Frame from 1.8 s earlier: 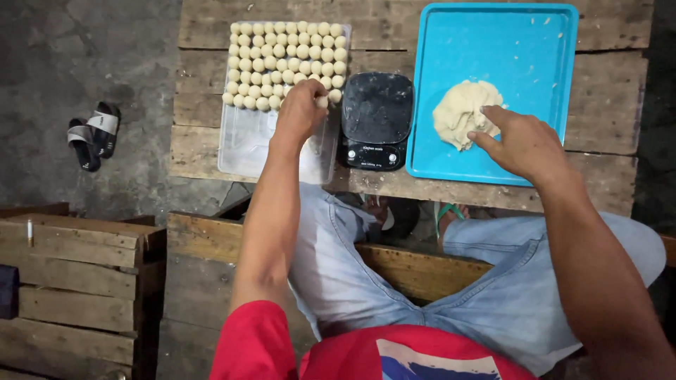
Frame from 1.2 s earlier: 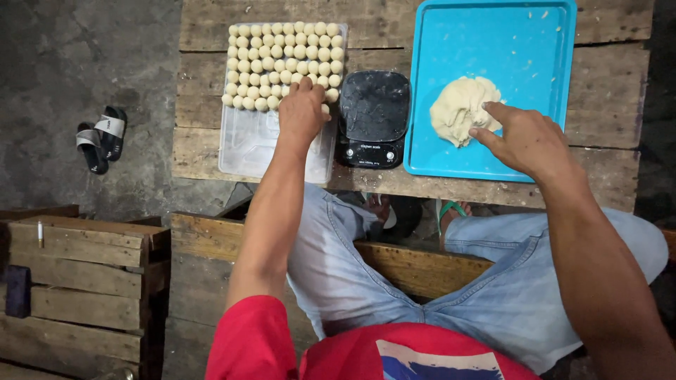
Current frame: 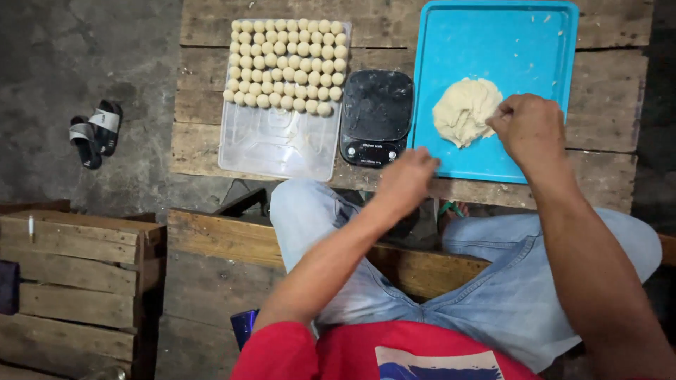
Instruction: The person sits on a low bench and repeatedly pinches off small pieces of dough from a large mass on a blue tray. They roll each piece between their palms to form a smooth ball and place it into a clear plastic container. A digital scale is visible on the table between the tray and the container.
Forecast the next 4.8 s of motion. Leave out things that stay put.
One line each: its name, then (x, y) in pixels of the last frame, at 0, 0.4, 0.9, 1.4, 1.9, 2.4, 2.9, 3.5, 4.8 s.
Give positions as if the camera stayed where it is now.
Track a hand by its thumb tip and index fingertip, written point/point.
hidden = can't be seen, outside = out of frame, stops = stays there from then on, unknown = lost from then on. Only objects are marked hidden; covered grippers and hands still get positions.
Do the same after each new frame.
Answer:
small pale dough portion: hidden hidden hidden hidden hidden (466, 112) (478, 92) (429, 107) (373, 99)
left hand: (424, 172)/(428, 169) (444, 175)/(446, 174) (440, 174)/(447, 170) (438, 174)/(446, 171) (436, 175)/(445, 172) (439, 174)/(445, 173) (447, 171)/(443, 161) (427, 114)/(420, 100) (447, 158)/(442, 143)
right hand: (492, 121)/(499, 111) (469, 136)/(475, 107) (461, 128)/(462, 112) (450, 126)/(463, 96) (449, 125)/(452, 110) (458, 119)/(469, 108) (471, 95)/(478, 89) (475, 85)/(465, 84) (453, 118)/(457, 104)

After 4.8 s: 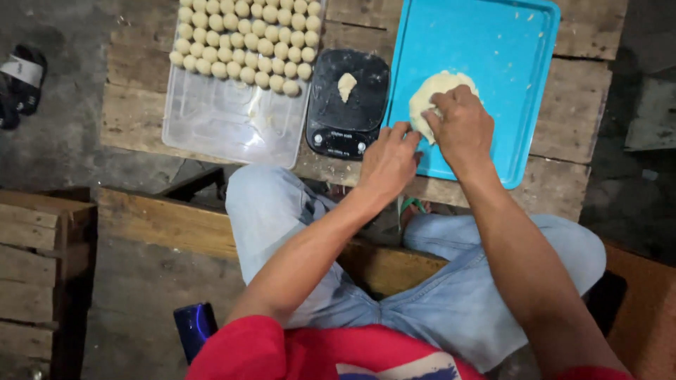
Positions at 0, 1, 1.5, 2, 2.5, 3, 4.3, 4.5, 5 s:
small pale dough portion: (346, 85) (346, 85) (346, 85) (347, 87) (348, 88) (352, 90) (429, 90) (429, 95) (438, 93)
tiny dough scrap: hidden (447, 111) (409, 104) (362, 77) hidden hidden hidden hidden hidden
left hand: (418, 159)/(414, 143) (409, 169)/(412, 167) (422, 110)/(402, 93) (360, 79)/(355, 67) (338, 84)/(337, 66) (347, 89)/(339, 74) (429, 97)/(424, 74) (433, 100)/(425, 81) (432, 100)/(429, 84)
right hand: (427, 118)/(433, 104) (444, 111)/(454, 105) (463, 80)/(435, 84) (468, 85)/(455, 78) (474, 81)/(461, 77) (445, 95)/(446, 86) (437, 105)/(446, 91) (441, 103)/(451, 95) (446, 98)/(454, 91)

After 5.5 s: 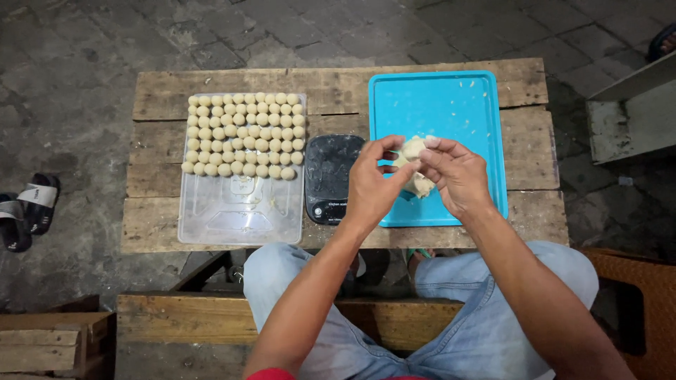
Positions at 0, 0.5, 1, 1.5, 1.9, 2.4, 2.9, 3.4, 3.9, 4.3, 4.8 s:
small pale dough portion: (411, 152) (413, 154) (411, 160) (407, 164) hidden hidden hidden hidden (393, 243) (288, 195) (299, 169)
left hand: (416, 166)/(403, 143) (408, 163)/(401, 149) (408, 158)/(403, 150) (400, 150)/(404, 147) (402, 164)/(434, 169) (374, 150)/(408, 127) (414, 160)/(430, 153) (388, 219)/(381, 183) (393, 226)/(400, 217) (313, 199)/(303, 183) (304, 179)/(299, 162)
right hand: (424, 154)/(429, 146) (422, 155)/(425, 149) (421, 164)/(424, 158) (398, 177)/(408, 167) (409, 186)/(409, 133) (370, 220)/(364, 163) (396, 174)/(400, 128) (396, 192)/(397, 142) (393, 200)/(400, 164) (446, 207)/(448, 179) (439, 197)/(443, 186)

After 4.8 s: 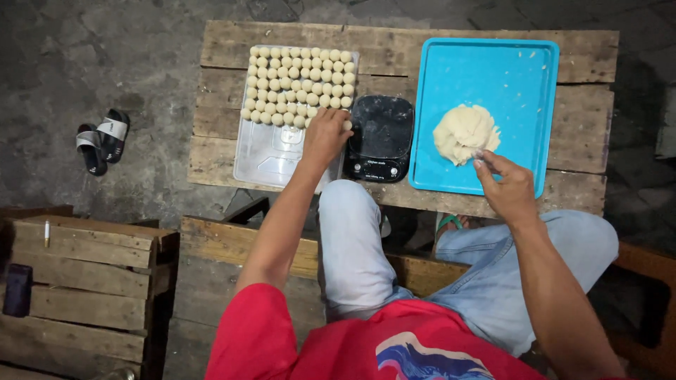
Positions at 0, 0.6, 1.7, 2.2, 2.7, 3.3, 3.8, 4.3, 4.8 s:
small pale dough portion: hidden hidden hidden hidden hidden (466, 162) (460, 173) (444, 184) (393, 119)
left hand: (349, 135)/(347, 118) (343, 136)/(340, 125) (302, 192)/(300, 178) (324, 160)/(315, 140) (442, 190)/(441, 185) (440, 188)/(438, 191) (438, 189)/(440, 179) (443, 185)/(446, 175) (390, 124)/(387, 118)
right hand: (477, 164)/(482, 153) (476, 164)/(480, 157) (478, 169)/(485, 159) (481, 159)/(492, 141) (453, 159)/(478, 143) (463, 164)/(476, 156) (457, 178)/(466, 170) (459, 184)/(452, 188) (490, 160)/(497, 154)

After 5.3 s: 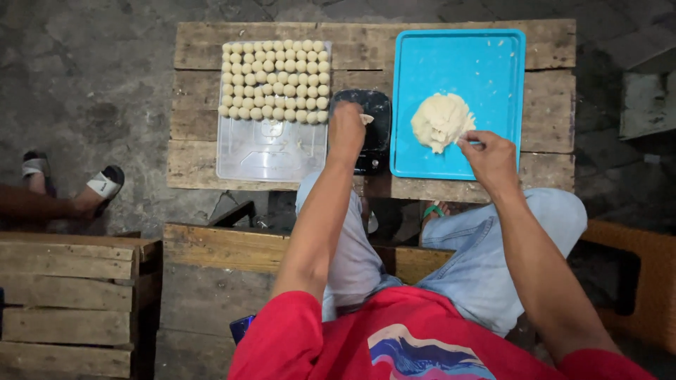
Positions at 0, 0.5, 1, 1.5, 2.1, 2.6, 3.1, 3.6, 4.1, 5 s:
small pale dough portion: (365, 119) (364, 122) (364, 122) (364, 122) (364, 122) (365, 121) (367, 120) (366, 122) (369, 124) (423, 145)
tiny dough scrap: hidden hidden hidden (441, 143) (427, 159) (389, 120) hidden hidden hidden hidden
left hand: (360, 118)/(359, 116) (409, 182)/(412, 179) (411, 174)/(414, 172) (408, 174)/(416, 173) (432, 170)/(424, 148) (388, 122)/(388, 115) (366, 115)/(365, 114) (366, 109)/(353, 103) (372, 127)/(366, 121) (419, 138)/(418, 134)
right hand: (462, 143)/(466, 135) (434, 136)/(444, 120) (437, 136)/(443, 128) (436, 148)/(445, 140) (440, 160)/(452, 143) (451, 144)/(453, 126) (453, 137)/(454, 131) (460, 140)/(460, 134) (446, 146)/(446, 135) (431, 146)/(430, 140)

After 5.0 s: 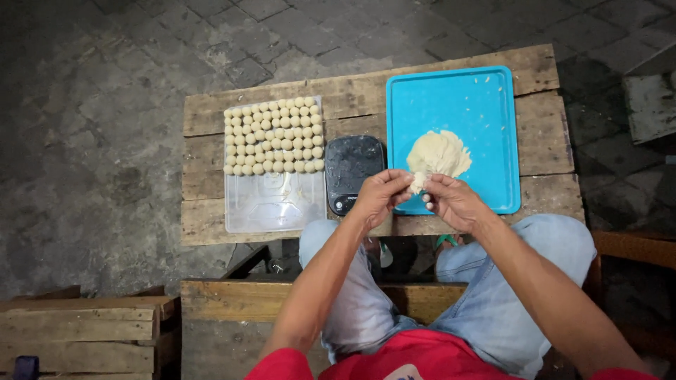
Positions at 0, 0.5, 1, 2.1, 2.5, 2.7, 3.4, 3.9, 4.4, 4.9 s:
left hand: (411, 179)/(410, 174) (417, 185)/(422, 188) (413, 178)/(417, 189) (374, 201)/(414, 188) (382, 233)/(406, 216) (348, 232)/(399, 214) (352, 243)/(398, 231) (370, 252)/(396, 228) (372, 231)/(397, 210) (393, 229)/(406, 230)
right hand: (425, 184)/(424, 178) (423, 184)/(431, 179) (414, 189)/(419, 179) (363, 262)/(354, 219) (373, 270)/(367, 227) (363, 297)/(360, 246) (363, 320)/(343, 276) (372, 299)/(356, 253) (395, 255)/(397, 217) (379, 277)/(377, 243)

